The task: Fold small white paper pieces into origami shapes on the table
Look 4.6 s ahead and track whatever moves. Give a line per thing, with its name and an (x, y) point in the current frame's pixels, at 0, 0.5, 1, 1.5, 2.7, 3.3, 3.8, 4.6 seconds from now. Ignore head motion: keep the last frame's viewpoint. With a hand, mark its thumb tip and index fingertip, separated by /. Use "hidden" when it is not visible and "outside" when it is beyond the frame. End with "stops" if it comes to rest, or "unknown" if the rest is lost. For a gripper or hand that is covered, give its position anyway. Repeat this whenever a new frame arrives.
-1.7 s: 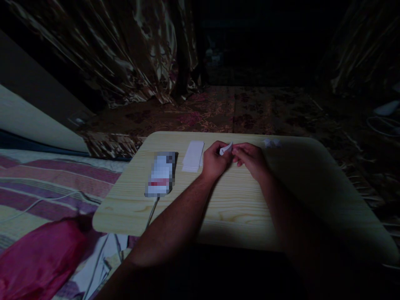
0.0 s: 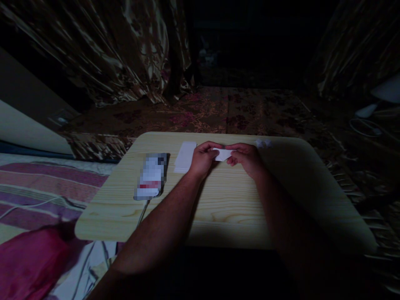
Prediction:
left hand: (219, 152)/(220, 148) (222, 150)/(219, 151) (224, 152)/(219, 147) (227, 155)/(222, 150) (226, 157)/(225, 153) (225, 157)/(224, 153) (224, 155)/(223, 152) (222, 154)/(221, 150)

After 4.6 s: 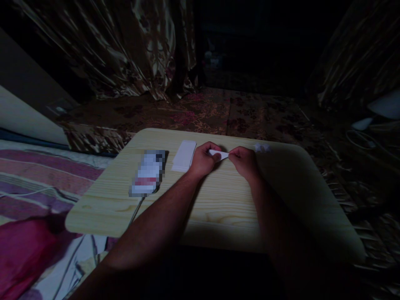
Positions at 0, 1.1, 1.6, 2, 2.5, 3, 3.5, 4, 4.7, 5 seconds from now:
left hand: (220, 155)/(219, 151) (219, 151)/(218, 148) (218, 148)/(216, 147) (216, 145)/(212, 143) (217, 145)/(214, 145) (222, 149)/(220, 147) (220, 146)/(219, 148) (220, 147)/(219, 148) (228, 159)/(224, 146) (228, 161)/(225, 145)
right hand: (230, 155)/(229, 156) (231, 152)/(230, 155) (234, 150)/(233, 152) (233, 151)/(233, 154) (224, 155)/(229, 143) (226, 155)/(225, 144) (224, 158)/(223, 149) (223, 157)/(223, 153) (227, 152)/(226, 152) (228, 151)/(227, 152)

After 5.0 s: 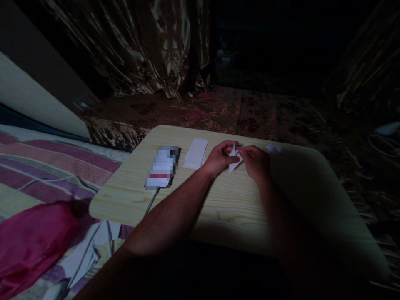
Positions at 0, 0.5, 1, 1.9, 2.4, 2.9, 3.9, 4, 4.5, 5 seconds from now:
left hand: (241, 161)/(238, 144) (236, 153)/(235, 146) (235, 153)/(234, 149) (240, 159)/(241, 153) (242, 165)/(245, 157) (240, 161)/(240, 151) (238, 155)/(235, 156) (240, 158)/(236, 155) (242, 159)/(240, 152) (242, 161)/(238, 158)
right hand: (241, 150)/(240, 151) (238, 152)/(239, 154) (236, 154)/(238, 151) (241, 152)/(241, 152) (245, 159)/(243, 159) (247, 157)/(242, 156) (247, 158)/(244, 159) (246, 158)/(244, 159) (244, 160)/(244, 158) (243, 160)/(243, 154)

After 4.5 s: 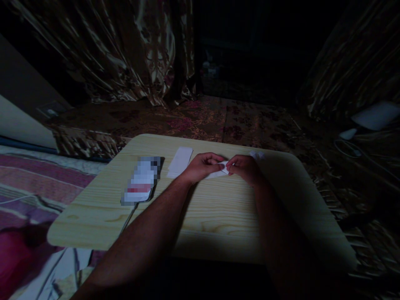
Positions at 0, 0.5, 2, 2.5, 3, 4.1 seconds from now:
left hand: (224, 168)/(223, 161) (225, 170)/(221, 166) (224, 164)/(219, 166) (225, 165)/(219, 168) stops
right hand: (227, 168)/(227, 167) (226, 168)/(226, 162) (225, 161)/(226, 165) (226, 161)/(228, 165) (228, 160)/(228, 163) (230, 158)/(229, 161)

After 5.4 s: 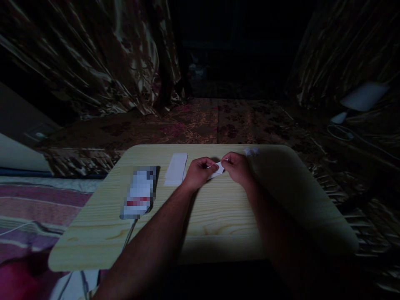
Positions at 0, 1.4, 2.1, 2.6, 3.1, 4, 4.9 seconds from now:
small folded white paper: (217, 169) (219, 168) (215, 163) (214, 162) (215, 162) (216, 166) (216, 161)
left hand: (219, 166)/(217, 167) (218, 167)/(216, 168) (213, 162)/(211, 163) stops
right hand: (223, 163)/(222, 162) (220, 165)/(219, 165) (227, 152)/(225, 155) (221, 158)/(221, 160) (220, 158)/(221, 162) (219, 163)/(220, 165) (218, 166)/(219, 167)

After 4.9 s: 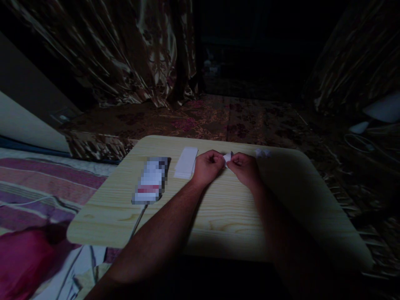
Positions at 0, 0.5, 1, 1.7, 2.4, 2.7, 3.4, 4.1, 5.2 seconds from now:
right hand: (229, 163)/(230, 164) (229, 162)/(230, 165) (228, 163)/(230, 166) (228, 161)/(230, 154) (230, 160)/(226, 160) (231, 161)/(228, 162) (232, 159)/(231, 160) (232, 158)/(232, 160) (232, 159)/(233, 158)

